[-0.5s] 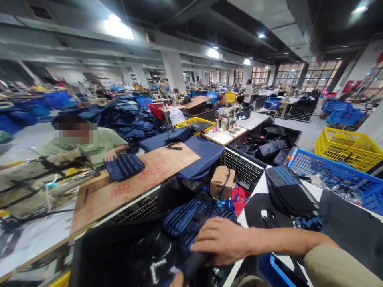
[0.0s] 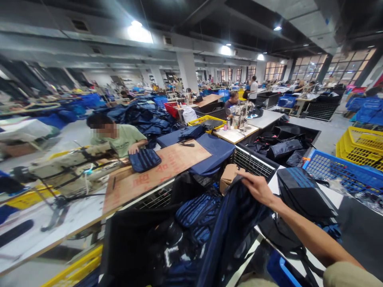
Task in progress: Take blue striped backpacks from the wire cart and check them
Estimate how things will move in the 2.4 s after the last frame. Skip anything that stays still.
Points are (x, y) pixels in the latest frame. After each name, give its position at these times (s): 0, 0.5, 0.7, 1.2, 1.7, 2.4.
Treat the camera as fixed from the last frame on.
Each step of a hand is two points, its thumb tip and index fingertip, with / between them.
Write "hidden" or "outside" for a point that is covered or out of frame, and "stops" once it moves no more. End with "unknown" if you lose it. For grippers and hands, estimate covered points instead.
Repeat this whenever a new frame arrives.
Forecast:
blue striped backpack: (230, 235) (208, 256) (209, 256) (204, 284) outside outside
right hand: (241, 183)/(233, 175) (242, 194)/(234, 189) (244, 214)/(238, 210) unknown

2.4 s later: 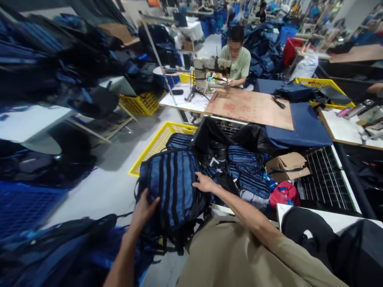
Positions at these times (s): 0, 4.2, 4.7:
blue striped backpack: hidden (216, 181) (219, 172)
left hand: (156, 197)/(150, 192) (207, 206)/(208, 211) (217, 196)/(215, 200)
right hand: (189, 182)/(193, 173) (223, 195)/(226, 195) (229, 176)/(230, 174)

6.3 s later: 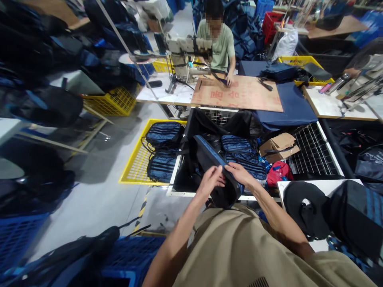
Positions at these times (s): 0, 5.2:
blue striped backpack: (214, 169) (221, 173)
right hand: (224, 166)/(226, 172) (250, 171)/(246, 169)

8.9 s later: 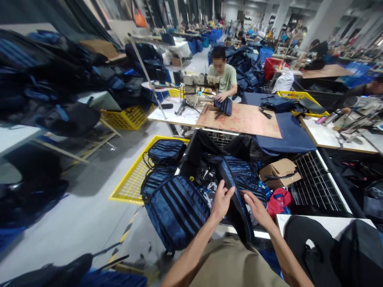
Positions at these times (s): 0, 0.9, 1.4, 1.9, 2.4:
blue striped backpack: (235, 198) (240, 194) (249, 197) (273, 201) (245, 193)
left hand: (235, 187)/(232, 181) (247, 203)/(248, 204) (248, 200)/(248, 200) (161, 176)/(155, 181) (249, 185)/(246, 185)
right hand: (244, 196)/(240, 193) (248, 187)/(246, 196) (260, 181)/(258, 190) (308, 186)/(304, 196) (238, 211)/(239, 219)

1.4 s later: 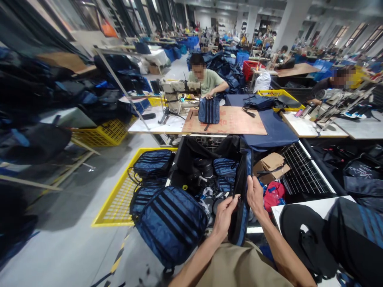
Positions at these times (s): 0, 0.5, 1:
blue striped backpack: (241, 195) (264, 195) (237, 192)
left hand: (240, 198)/(241, 199) (149, 189)/(142, 196) (238, 183)/(236, 184)
right hand: (249, 178)/(249, 187) (293, 175)/(291, 186) (232, 211)/(235, 218)

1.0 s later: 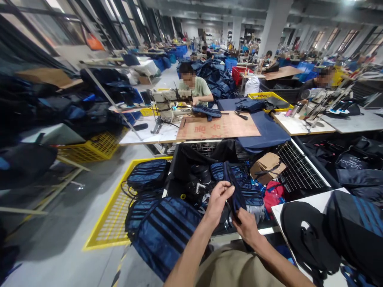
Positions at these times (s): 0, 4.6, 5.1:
blue striped backpack: (235, 195) (275, 210) (243, 211)
right hand: (232, 216)/(235, 223) (340, 213)/(329, 205) (273, 221)/(265, 208)

